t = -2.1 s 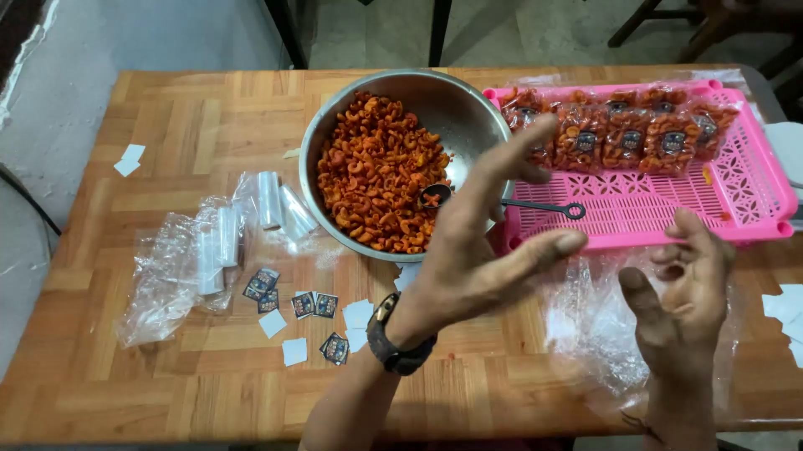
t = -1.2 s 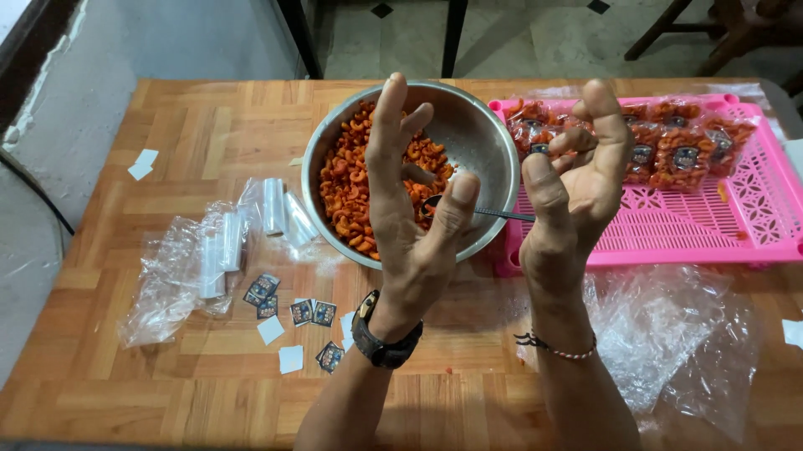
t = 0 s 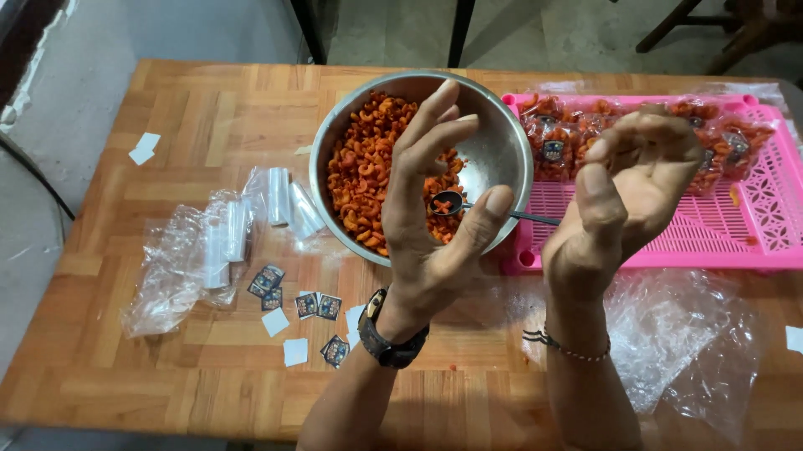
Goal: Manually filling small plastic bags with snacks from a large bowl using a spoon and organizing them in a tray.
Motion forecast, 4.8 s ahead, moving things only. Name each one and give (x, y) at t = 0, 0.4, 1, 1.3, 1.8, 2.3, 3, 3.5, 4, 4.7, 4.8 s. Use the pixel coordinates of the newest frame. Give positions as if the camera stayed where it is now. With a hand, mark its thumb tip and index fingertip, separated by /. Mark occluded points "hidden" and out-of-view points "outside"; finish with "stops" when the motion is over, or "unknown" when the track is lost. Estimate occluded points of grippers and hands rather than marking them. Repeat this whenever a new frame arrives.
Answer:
left hand: (502, 192)/(470, 128) (522, 192)/(478, 119) (539, 200)/(543, 170) (540, 202)/(547, 185) (536, 193)/(541, 184) (531, 191)/(537, 188) (529, 187)/(534, 174) (543, 200)/(518, 109) (548, 250)/(483, 112) (547, 228)/(502, 111) (546, 226)/(502, 107)
right hand: (586, 174)/(641, 133) (570, 176)/(611, 144) (550, 173)/(549, 171) (544, 166)/(541, 171) (530, 160)/(531, 158) (529, 155)/(529, 154) (525, 152)/(525, 155) (593, 146)/(620, 114) (672, 196)/(641, 98) (647, 161)/(622, 99) (643, 164)/(616, 103)

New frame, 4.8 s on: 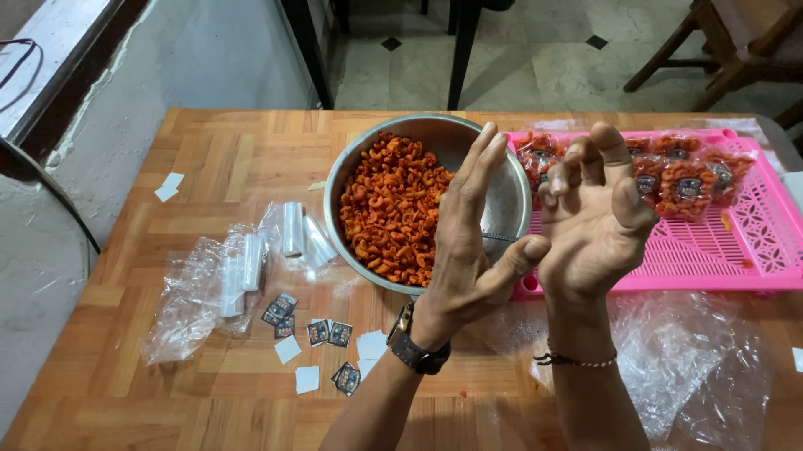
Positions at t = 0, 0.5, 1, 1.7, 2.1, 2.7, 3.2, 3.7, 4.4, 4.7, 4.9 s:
left hand: (541, 242)/(497, 141) (537, 236)/(499, 143) (527, 232)/(495, 142) (434, 194)/(519, 194) (480, 201)/(542, 208) (499, 199)/(559, 216) (501, 196)/(559, 214) (488, 187)/(544, 213) (496, 188)/(542, 219) (502, 189)/(549, 222) (507, 189)/(548, 191)
right hand: (623, 187)/(598, 136) (608, 190)/(584, 142) (598, 191)/(578, 146) (716, 171)/(632, 111) (636, 172)/(571, 149) (620, 169)/(564, 141) (595, 169)/(552, 148) (577, 173)/(534, 156) (580, 172)/(536, 160) (582, 172)/(539, 163) (562, 161)/(532, 157)

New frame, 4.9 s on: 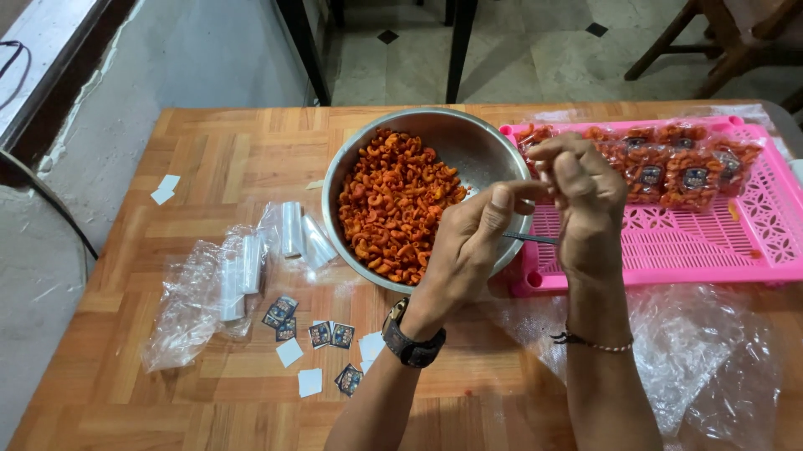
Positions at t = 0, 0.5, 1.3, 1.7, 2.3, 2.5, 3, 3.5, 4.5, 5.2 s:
left hand: (507, 185)/(550, 186) (445, 167)/(478, 133) (433, 166)/(467, 131) (426, 163)/(466, 132) (428, 163)/(472, 135) (427, 164)/(471, 135) (433, 164)/(476, 137) (438, 164)/(480, 141) (468, 171)/(488, 144) (481, 174)/(499, 147)
right hand: (564, 155)/(533, 151) (492, 213)/(570, 115) (499, 198)/(550, 119) (504, 193)/(541, 123) (500, 192)/(531, 127) (497, 192)/(528, 130) (493, 191)/(516, 134) (496, 190)/(517, 134) (502, 183)/(515, 139) (508, 183)/(510, 149)

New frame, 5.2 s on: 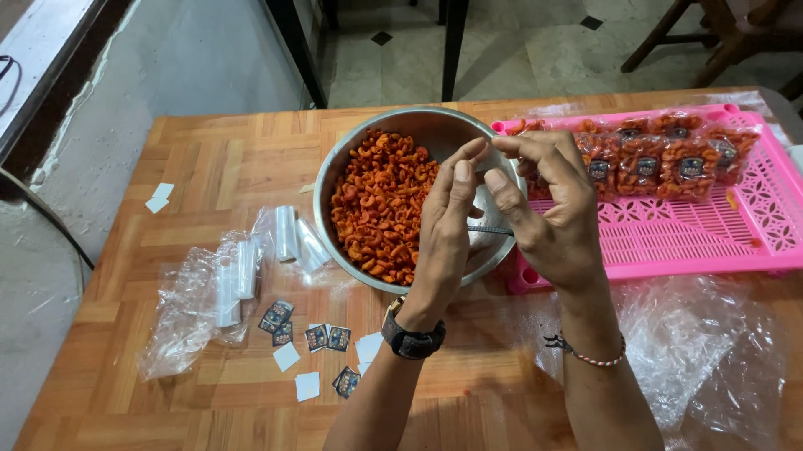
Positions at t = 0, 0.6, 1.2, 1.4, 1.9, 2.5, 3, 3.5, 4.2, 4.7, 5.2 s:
left hand: (465, 168)/(484, 140) (462, 167)/(486, 142) (455, 166)/(485, 143) (457, 165)/(488, 145) (454, 166)/(487, 147) (460, 168)/(493, 148) (467, 166)/(497, 148) (466, 167)/(497, 150) (364, 158)/(342, 111) (425, 162)/(408, 114) (441, 164)/(427, 119)
right hand: (492, 176)/(494, 142) (486, 178)/(484, 155) (483, 181)/(481, 157) (484, 181)/(482, 157) (482, 181)/(476, 162) (480, 182)/(477, 162) (482, 182)/(479, 162) (480, 183)/(475, 164) (555, 143)/(603, 85) (515, 155)/(548, 99) (510, 157)/(538, 106)

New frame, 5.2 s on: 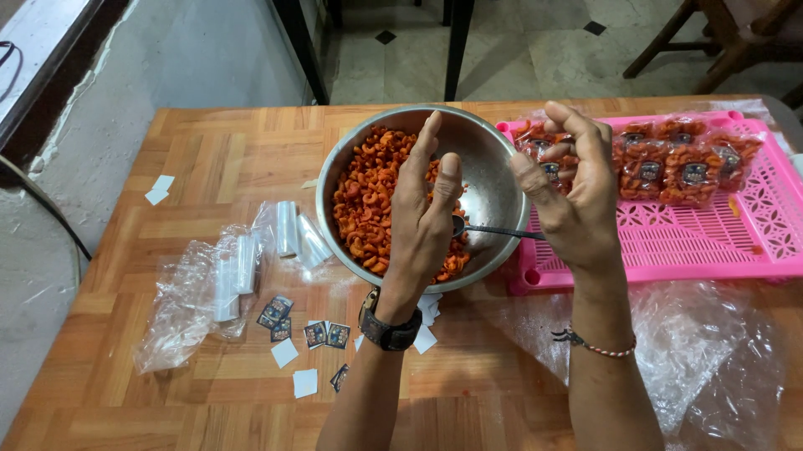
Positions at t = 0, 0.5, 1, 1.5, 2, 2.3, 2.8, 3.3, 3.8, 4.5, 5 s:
left hand: (450, 162)/(436, 117) (457, 161)/(451, 125) (478, 177)/(484, 165) (489, 181)/(494, 173) (493, 181)/(500, 176) (496, 182)/(503, 174) (493, 185)/(494, 181) (469, 160)/(447, 124) (432, 171)/(436, 119) (426, 168)/(429, 116) (431, 165)/(435, 115)
right hand: (519, 158)/(548, 107) (464, 218)/(460, 174) (509, 161)/(502, 156) (526, 151)/(517, 149) (513, 159)/(504, 156) (509, 160)/(501, 157) (526, 153)/(513, 148) (542, 146)/(563, 109) (583, 179)/(589, 95) (576, 169)/(569, 97) (578, 159)/(564, 98)

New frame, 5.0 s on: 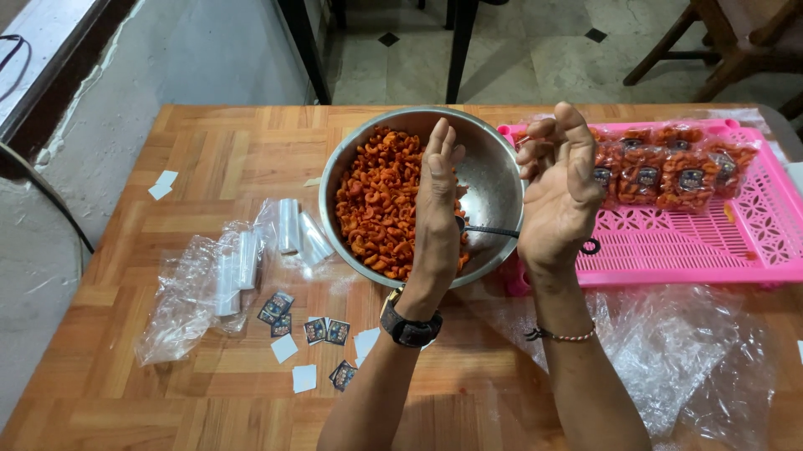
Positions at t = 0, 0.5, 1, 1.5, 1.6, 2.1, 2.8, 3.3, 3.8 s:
left hand: (434, 165)/(438, 117) (447, 162)/(441, 118) (372, 216)/(335, 102) (432, 221)/(404, 113) (443, 224)/(414, 113) (475, 221)/(437, 108) (482, 211)/(415, 96) (469, 178)/(416, 103) (493, 189)/(469, 139)
right hand: (577, 163)/(564, 103) (512, 159)/(495, 141) (649, 177)/(667, 88) (576, 191)/(590, 100) (569, 196)/(578, 102) (556, 184)/(569, 96) (534, 209)/(551, 103) (518, 184)/(521, 112) (588, 298)/(591, 279)

